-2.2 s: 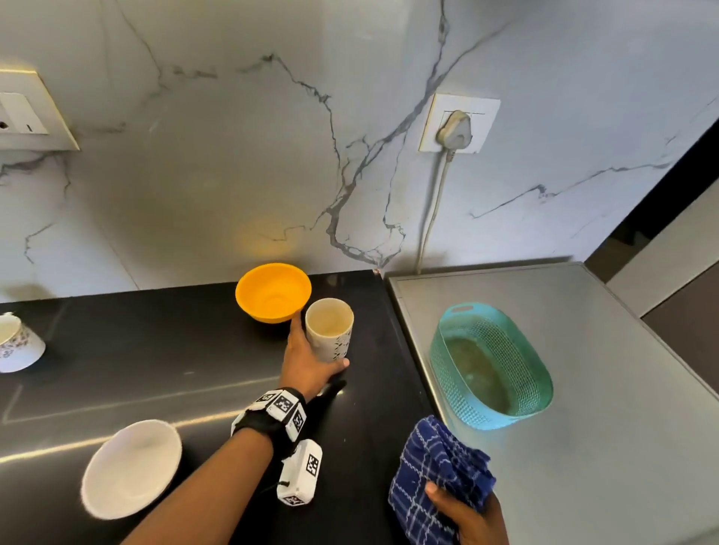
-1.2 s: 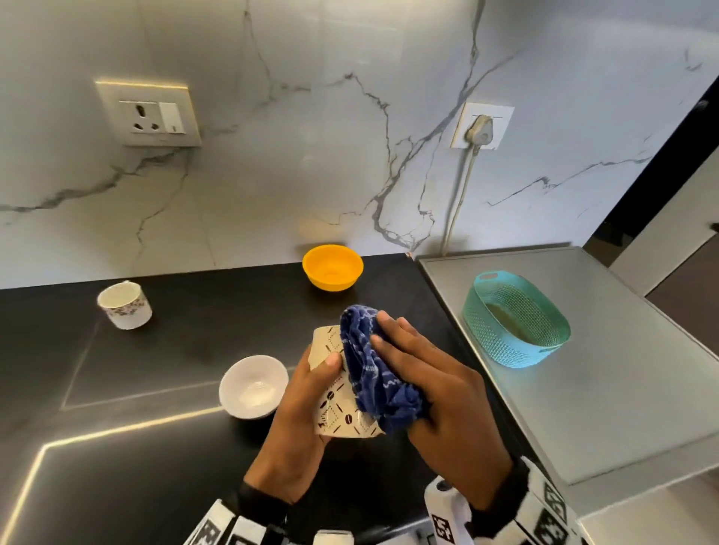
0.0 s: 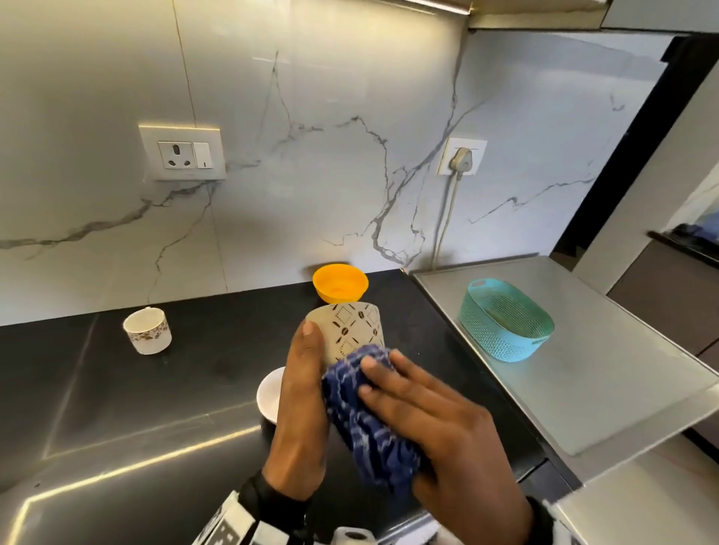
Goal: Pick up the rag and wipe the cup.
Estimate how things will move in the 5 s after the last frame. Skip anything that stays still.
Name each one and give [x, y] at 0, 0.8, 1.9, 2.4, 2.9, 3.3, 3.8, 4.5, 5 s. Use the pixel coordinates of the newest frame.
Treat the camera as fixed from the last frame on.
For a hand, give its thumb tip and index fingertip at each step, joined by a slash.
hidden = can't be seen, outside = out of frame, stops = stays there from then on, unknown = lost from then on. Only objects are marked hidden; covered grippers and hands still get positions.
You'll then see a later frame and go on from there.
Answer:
cream cup with coffee-bean pattern: [346, 335] [350, 360] [344, 363] [333, 354] [325, 351] [330, 347] [337, 345] [335, 350] [340, 356]
blue checked rag: [368, 418] [384, 353] [392, 344] [386, 368] [385, 386] [396, 376] [379, 381] [383, 430] [398, 403]
left hand: [316, 318]/[354, 326] [345, 336]/[343, 298] [324, 334]/[345, 320] [300, 341]/[350, 319] [289, 341]/[344, 318] [289, 344]/[339, 321] [346, 346]/[356, 329] [315, 348]/[355, 331] [316, 349]/[362, 330]
right hand: [373, 429]/[359, 379] [389, 358]/[371, 310] [396, 357]/[387, 305] [388, 391]/[379, 329] [393, 401]/[379, 338] [392, 391]/[393, 327] [379, 410]/[376, 342] [378, 456]/[375, 377] [399, 416]/[400, 347]

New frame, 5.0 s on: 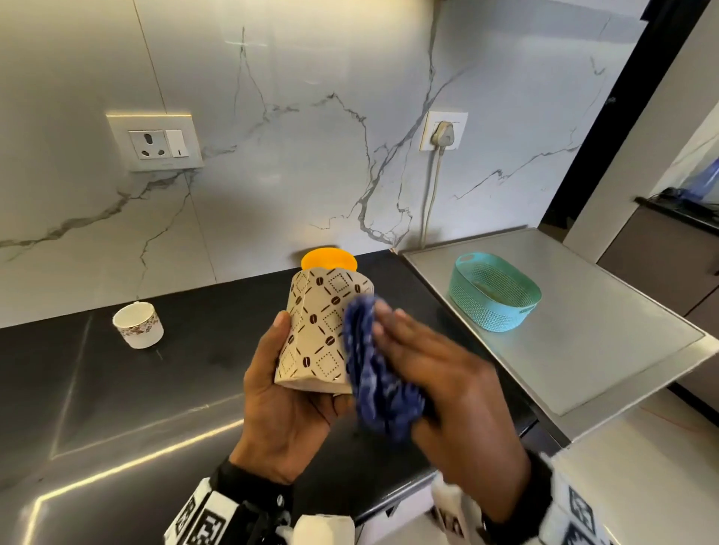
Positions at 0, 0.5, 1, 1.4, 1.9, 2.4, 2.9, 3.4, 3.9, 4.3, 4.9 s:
cream cup with coffee-bean pattern: [320, 330] [323, 324] [334, 350] [326, 346] [333, 345] [319, 327] [314, 352] [310, 353] [303, 349] [296, 336] [292, 341]
blue checked rag: [379, 371] [372, 375] [379, 333] [379, 330] [392, 331] [368, 404] [371, 341] [367, 351] [365, 357] [417, 378] [352, 408]
left hand: [293, 324]/[343, 305] [290, 321]/[325, 309] [316, 345]/[346, 317] [296, 336]/[335, 313] [299, 335]/[344, 316] [271, 314]/[319, 313] [289, 370]/[330, 322] [279, 362]/[325, 323] [270, 343]/[315, 327] [264, 316]/[306, 307] [281, 324]/[336, 322]
right hand: [382, 384]/[377, 317] [370, 394]/[368, 327] [385, 354]/[378, 294] [377, 344]/[375, 288] [388, 353]/[384, 298] [362, 418]/[361, 354] [370, 357]/[362, 295] [364, 367]/[364, 301] [362, 377]/[361, 311] [413, 383]/[394, 341] [352, 426]/[338, 375]

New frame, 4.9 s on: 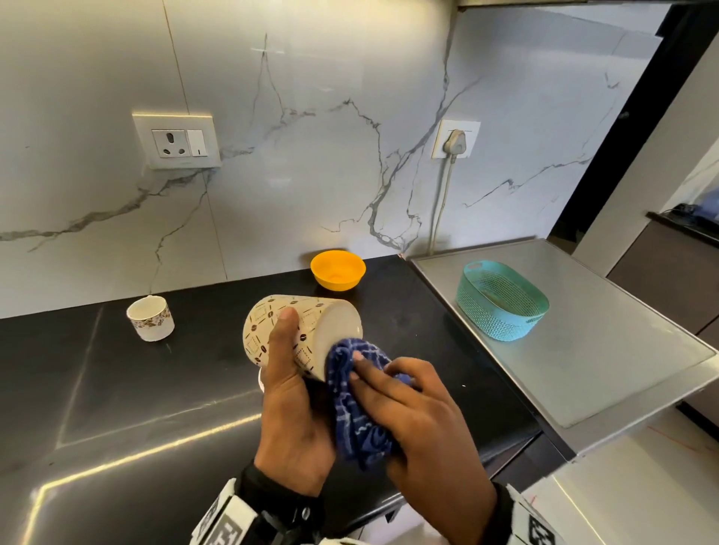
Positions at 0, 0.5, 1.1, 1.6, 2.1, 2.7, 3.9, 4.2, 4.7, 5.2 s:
cream cup with coffee-bean pattern: [303, 335] [313, 343] [314, 342] [318, 339] [351, 370] [358, 423] [362, 398] [367, 430] [380, 425] [386, 433]
blue checked rag: [359, 402] [369, 386] [357, 391] [353, 412] [452, 387] [382, 402] [460, 413] [413, 444] [376, 466] [383, 479]
left hand: [294, 317]/[346, 318] [304, 319]/[340, 324] [307, 330]/[364, 337] [318, 325]/[374, 340] [385, 431]/[337, 334] [395, 447]/[379, 357] [379, 438]/[348, 366] [376, 460]/[363, 396] [384, 471]/[375, 409] [387, 477]/[385, 411]
right hand: [359, 420]/[347, 369] [373, 400]/[365, 346] [356, 411]/[346, 356] [352, 421]/[340, 364] [447, 392]/[430, 357] [397, 422]/[369, 363] [449, 421]/[455, 380] [422, 466]/[406, 420] [382, 472]/[371, 439] [388, 504]/[372, 466]

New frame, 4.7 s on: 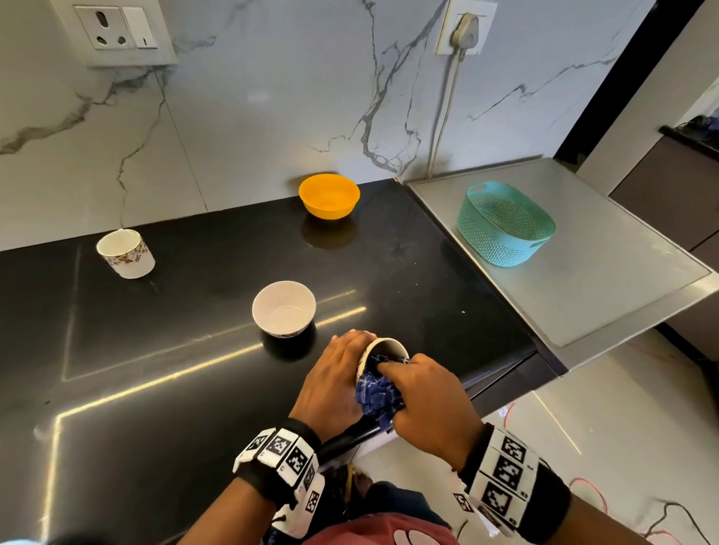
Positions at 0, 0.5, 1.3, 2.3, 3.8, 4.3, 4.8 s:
cream cup with coffee-bean pattern: [382, 354] [389, 361] [393, 371] [392, 382] [394, 365] [388, 362] [387, 334]
blue checked rag: [380, 393] [387, 404] [385, 412] [394, 423] [408, 391] [416, 384] [427, 369]
left hand: [387, 396]/[377, 339] [391, 402]/[387, 341] [388, 416]/[394, 360] [386, 423]/[413, 373] [388, 401]/[416, 341] [386, 402]/[400, 332] [379, 318]/[376, 312]
right hand: [386, 399]/[374, 368] [392, 426]/[375, 393] [395, 430]/[394, 420] [408, 426]/[409, 428] [425, 405]/[405, 371] [424, 387]/[399, 370] [417, 357]/[409, 335]

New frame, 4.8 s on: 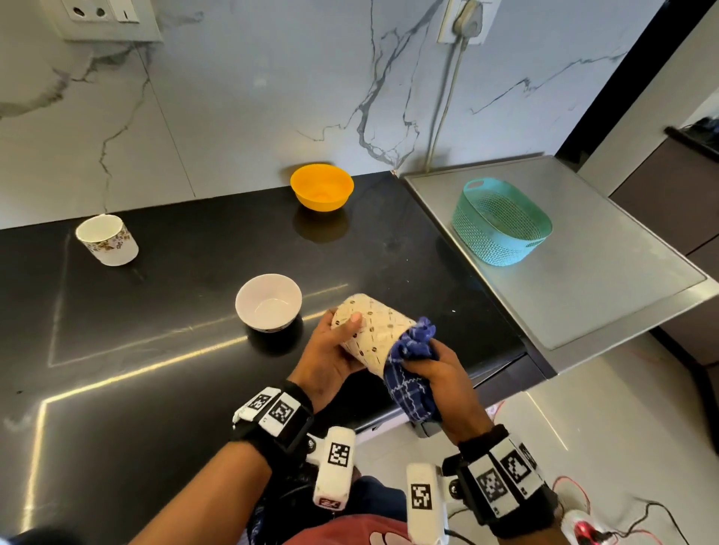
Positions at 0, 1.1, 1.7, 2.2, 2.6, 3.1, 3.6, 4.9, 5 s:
cream cup with coffee-bean pattern: [373, 333] [370, 349] [365, 352] [369, 356] [377, 347] [377, 336] [373, 344] [402, 327] [419, 331]
blue checked rag: [411, 372] [384, 399] [383, 403] [381, 406] [390, 401] [398, 387] [400, 378] [427, 411] [455, 432]
left hand: [364, 316]/[363, 309] [385, 323]/[363, 324] [377, 323]/[361, 325] [381, 322]/[376, 335] [376, 309]/[379, 324] [361, 304]/[410, 336] [355, 304]/[409, 333] [414, 300]/[365, 283] [419, 308]/[399, 270]
right hand: [402, 358]/[394, 335] [383, 390]/[376, 375] [378, 393]/[372, 367] [365, 386]/[364, 369] [379, 380]/[375, 363] [377, 409]/[380, 355] [400, 402]/[385, 389] [419, 390]/[389, 374] [423, 393]/[401, 394]

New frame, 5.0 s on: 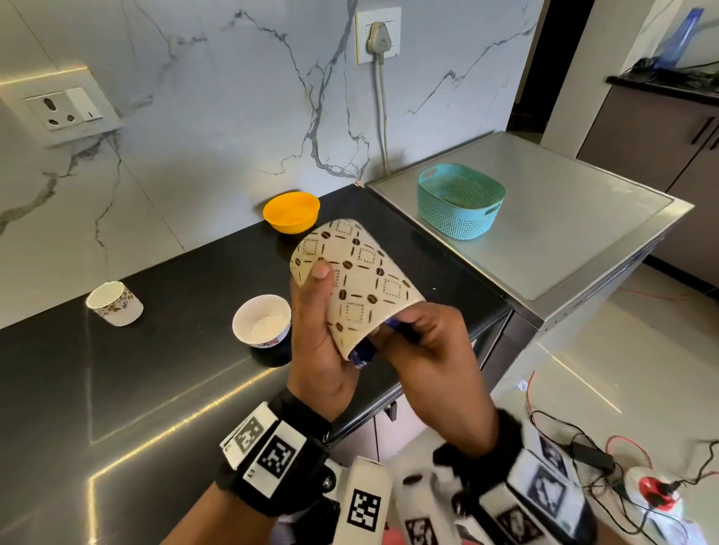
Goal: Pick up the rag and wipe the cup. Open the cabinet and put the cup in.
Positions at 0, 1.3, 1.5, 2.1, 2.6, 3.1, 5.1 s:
cream cup with coffee-bean pattern: [355, 287] [328, 325] [333, 345] [339, 358] [351, 331] [306, 125] outside
blue checked rag: [376, 343] [393, 314] [399, 316] [384, 311] [407, 337] hidden hidden
left hand: [331, 259]/[337, 248] [299, 295]/[326, 307] [305, 315]/[331, 324] [308, 338]/[336, 336] [331, 301]/[343, 309] [337, 130]/[270, 101] outside
right hand: [370, 335]/[347, 337] [433, 335]/[415, 290] [443, 330]/[420, 296] [404, 313]/[393, 311] [372, 295]/[372, 287] [308, 146]/[305, 30] unknown

